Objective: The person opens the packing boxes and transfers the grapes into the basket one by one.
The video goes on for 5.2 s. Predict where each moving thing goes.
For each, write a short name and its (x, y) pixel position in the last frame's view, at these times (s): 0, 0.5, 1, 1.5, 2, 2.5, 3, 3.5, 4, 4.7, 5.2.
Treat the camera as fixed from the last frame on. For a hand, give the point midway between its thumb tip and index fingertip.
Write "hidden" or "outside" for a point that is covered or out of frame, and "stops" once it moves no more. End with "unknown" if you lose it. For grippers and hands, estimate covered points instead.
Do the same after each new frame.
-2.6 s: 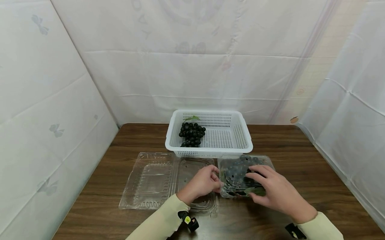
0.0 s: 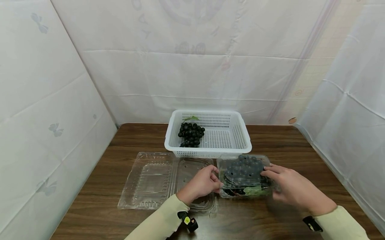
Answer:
clear plastic clamshell box: (246, 176) (246, 177) (247, 176) (248, 176) (251, 177) (255, 178) (261, 177) (267, 176) (273, 175) (279, 177) (280, 175)
large bunch of black grapes: (244, 177) (244, 177) (244, 177) (244, 177) (249, 180) (253, 182) (258, 183) (264, 186) (270, 189) (276, 193) (277, 191)
left hand: (217, 181) (218, 181) (218, 181) (218, 182) (219, 183) (223, 186) (229, 188) (234, 190) (239, 192) (241, 192) (240, 186)
right hand: (264, 182) (265, 182) (267, 179) (269, 172) (273, 167) (278, 159) (284, 151) (289, 146) (295, 142) (300, 140) (305, 140)

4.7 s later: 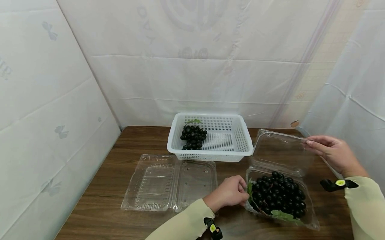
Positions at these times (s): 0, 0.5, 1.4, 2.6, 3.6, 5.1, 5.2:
clear plastic clamshell box: (281, 179) (282, 178) (276, 179) (270, 185) (269, 185) stops
large bunch of black grapes: (278, 195) (279, 194) (268, 191) (259, 190) (258, 190) (256, 188) (255, 187)
left hand: (243, 194) (243, 189) (228, 171) (221, 169) (222, 176) (225, 174) (226, 172)

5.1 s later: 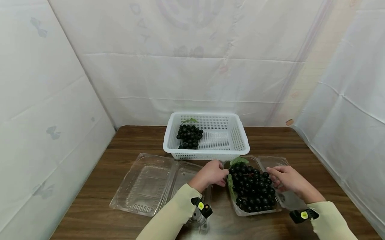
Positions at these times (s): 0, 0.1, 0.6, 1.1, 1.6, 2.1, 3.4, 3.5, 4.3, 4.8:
clear plastic clamshell box: (263, 185) (263, 185) (262, 186) (258, 186) stops
large bunch of black grapes: (252, 187) (251, 187) (250, 187) (245, 187) (242, 187) stops
left hand: (222, 173) (222, 171) (224, 178) (219, 176) (215, 174) stops
right hand: (265, 175) (265, 175) (262, 176) (257, 176) (253, 174) (251, 167) (231, 175) (230, 175) (227, 177) (228, 178)

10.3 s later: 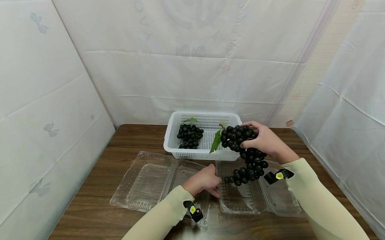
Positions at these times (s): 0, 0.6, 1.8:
large bunch of black grapes: (244, 151) (240, 140) (232, 125)
right hand: (236, 135) (234, 125) (230, 111)

